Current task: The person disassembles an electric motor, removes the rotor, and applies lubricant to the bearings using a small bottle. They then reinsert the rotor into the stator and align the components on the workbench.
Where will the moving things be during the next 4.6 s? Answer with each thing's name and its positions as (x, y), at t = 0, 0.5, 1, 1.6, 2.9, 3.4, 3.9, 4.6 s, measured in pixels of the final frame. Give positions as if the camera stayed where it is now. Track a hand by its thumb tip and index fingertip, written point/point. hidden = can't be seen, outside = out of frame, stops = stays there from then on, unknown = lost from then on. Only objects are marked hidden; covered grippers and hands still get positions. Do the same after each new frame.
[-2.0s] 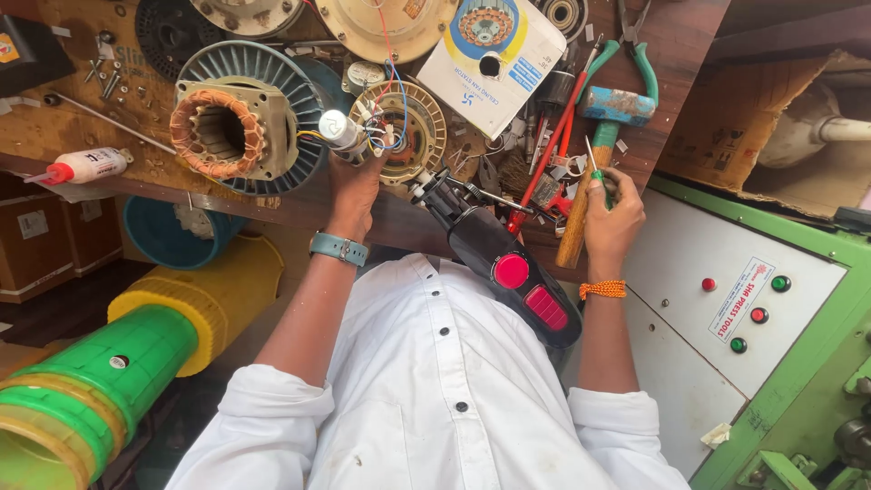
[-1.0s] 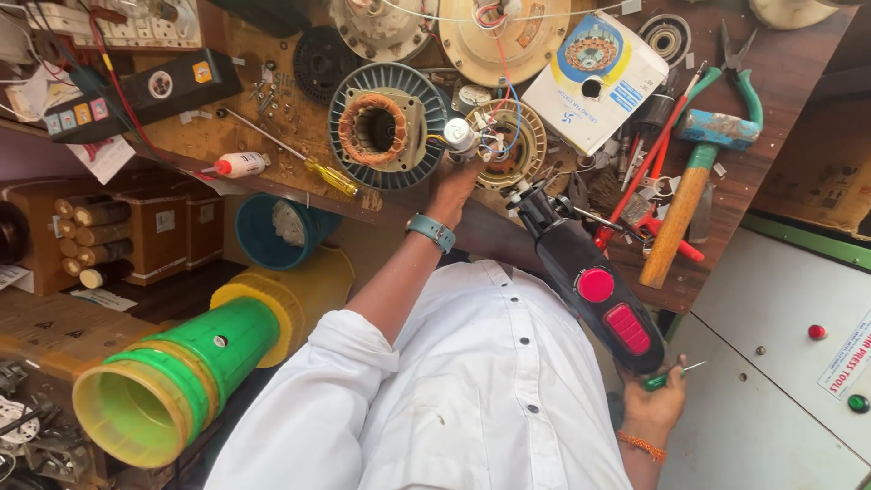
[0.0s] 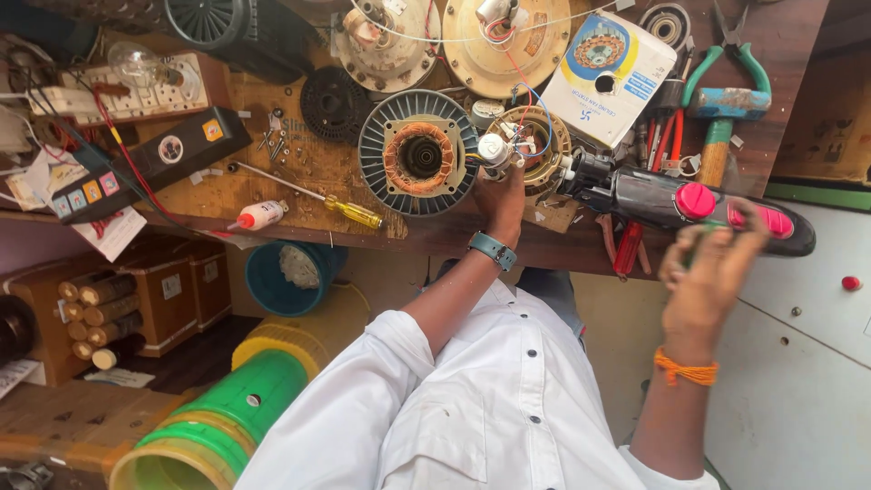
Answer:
small green-handled screwdriver: (701, 241) (590, 215) (591, 237) (582, 310) hidden hidden hidden hidden
black fan body with pink controls and attached motor: (664, 197) (650, 194) (652, 218) stops
left hand: (524, 151)/(495, 147) (513, 146)/(481, 130) (433, 231)/(432, 220) (425, 95)/(426, 83) (488, 162)/(532, 145) (508, 168)/(532, 166) (503, 178)/(530, 172) (525, 198)/(550, 189)
right hand: (722, 234)/(728, 214) (605, 214)/(591, 204) (598, 234)/(595, 233) (584, 314)/(584, 309) (510, 206)/(518, 196) (506, 215)/(518, 201) (493, 238)/(507, 212) (497, 243)/(511, 218)

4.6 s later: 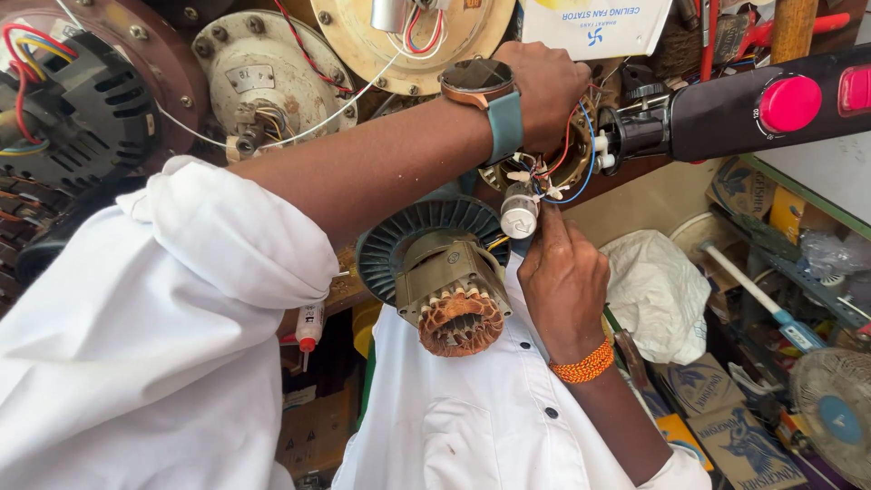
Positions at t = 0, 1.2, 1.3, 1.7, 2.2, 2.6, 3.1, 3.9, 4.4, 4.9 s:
small green-handled screwdriver: hidden (653, 274) (663, 278) (792, 241) outside (699, 6) outside (719, 23) stops
long yellow-handled screwdriver: (352, 288) (352, 288) (352, 288) (352, 288) (352, 288) (352, 288) (352, 288) (352, 288) (370, 268) (482, 444)
left hand: (537, 126)/(561, 91) (501, 45)/outside (500, 43)/outside (458, 44)/outside unknown
right hand: (549, 234)/(547, 196) (646, 260)/(645, 227) (657, 269)/(656, 237) (771, 227)/(771, 203) outside outside outside outside outside outside

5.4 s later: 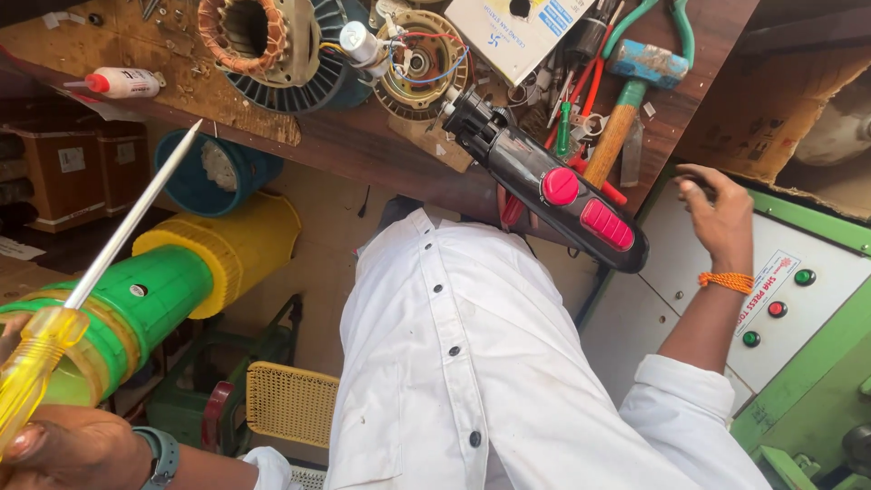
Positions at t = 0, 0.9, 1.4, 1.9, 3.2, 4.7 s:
long yellow-handled screwdriver: (64, 316) (97, 138) outside outside outside outside
pliers with worn pink handles: (513, 208) (520, 187) (531, 221) (552, 315) (709, 218) (726, 244)
left hand: (58, 404)/(10, 361) (184, 93)/(84, 23) unknown
right hand: (685, 182)/(682, 164) (503, 201)/(556, 172) (509, 255)/(563, 232) (571, 359)/(568, 286) (695, 301)/(662, 204) (713, 318)/(685, 222)

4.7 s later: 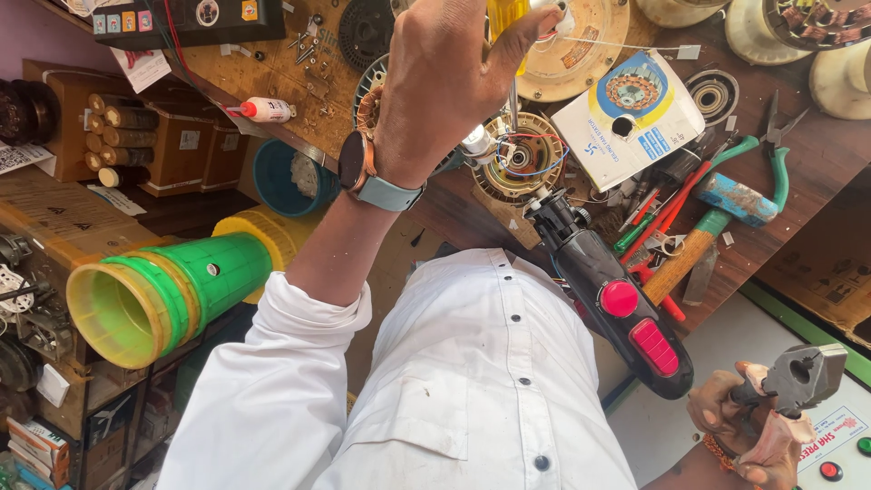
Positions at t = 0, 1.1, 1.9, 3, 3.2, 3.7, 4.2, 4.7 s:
long yellow-handled screwdriver: (512, 48) (510, 19) (543, 54) (553, 90) (549, 94) (548, 106) (549, 110) (547, 99)
pliers with worn pink handles: (785, 406) (787, 119) outside (680, 83) (686, 119) (686, 110) (687, 100) (699, 136)
left hand: (553, 25)/outside (553, 21)/outside (580, 58)/(529, 10) (584, 95)/(541, 47) (577, 100)/(532, 61) (571, 114)/(526, 86) (575, 116)/(527, 91) (567, 110)/(519, 90)
right hand: (757, 468)/(745, 358) (802, 256)/(805, 138) (683, 80)/(648, 21) (686, 141)/(706, 92) (636, 149)/(660, 86) (626, 159)/(652, 77) (649, 178)/(672, 93) (711, 230)/(750, 146)

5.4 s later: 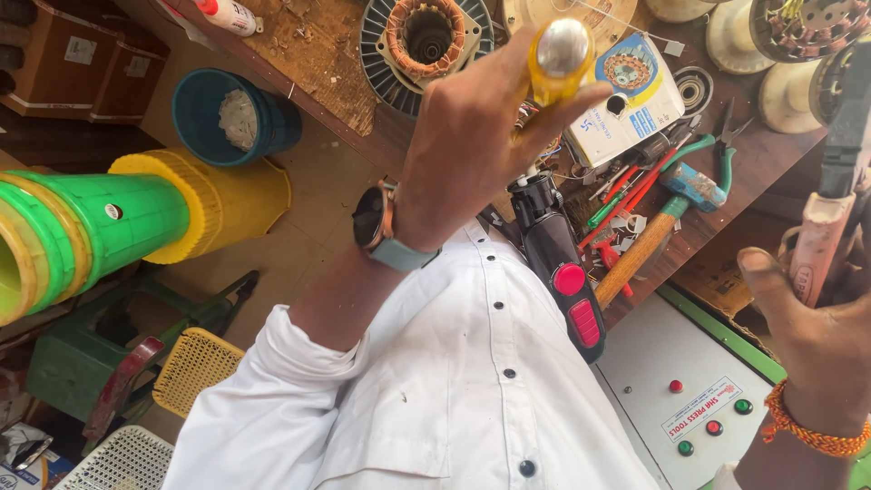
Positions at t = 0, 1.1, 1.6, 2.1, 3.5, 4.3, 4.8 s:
long yellow-handled screwdriver: (553, 79) (570, 154) (586, 163) (578, 166) (625, 143) (477, 201) (442, 175)
pliers with worn pink handles: (837, 201) (778, 380) (773, 404) (773, 412) (867, 320) outside outside
left hand: (600, 107)/(556, 59) (562, 160)/(605, 131) (566, 177)/(633, 143) (547, 171)/(621, 149) (600, 156)/(672, 108) (491, 211)/(497, 169) (469, 188)/(451, 153)
right hand: (757, 259)/(786, 270) (735, 367)/(747, 379) (765, 391)/(750, 403) (766, 407)/(760, 395) (741, 289)/(824, 308) outside/(867, 357) outside

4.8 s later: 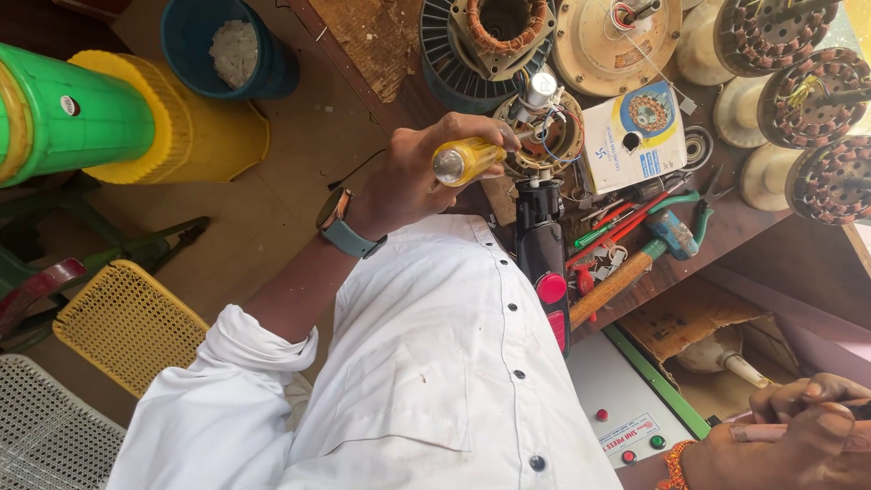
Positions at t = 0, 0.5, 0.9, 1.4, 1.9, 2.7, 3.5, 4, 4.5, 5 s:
long yellow-handled screwdriver: (479, 157) (486, 133) (488, 142) (492, 128) (530, 147) (581, 106) (629, 122) (515, 50) outside outside
pliers with worn pink handles: (823, 425) (782, 429) (789, 422) (798, 434) (750, 270) (676, 120) (751, 143) (675, 276) (641, 252) (639, 215)
left hand: (500, 177)/(497, 137) (504, 152)/(501, 118) (510, 160)/(501, 124) (511, 141)/(502, 108) (541, 159)/(540, 123) (591, 136)/(588, 63) (630, 137)/(659, 77) (210, 146)/(188, 109) outside outside
right hand: (828, 423)/(823, 397) (813, 417)/(792, 402) (827, 410)/(795, 399) (840, 418)/(824, 402) (674, 315)/(734, 271) (702, 232)/(754, 154) (739, 230)/(828, 157) (640, 292)/(672, 294) (608, 256)/(647, 263) (630, 213)/(651, 202)

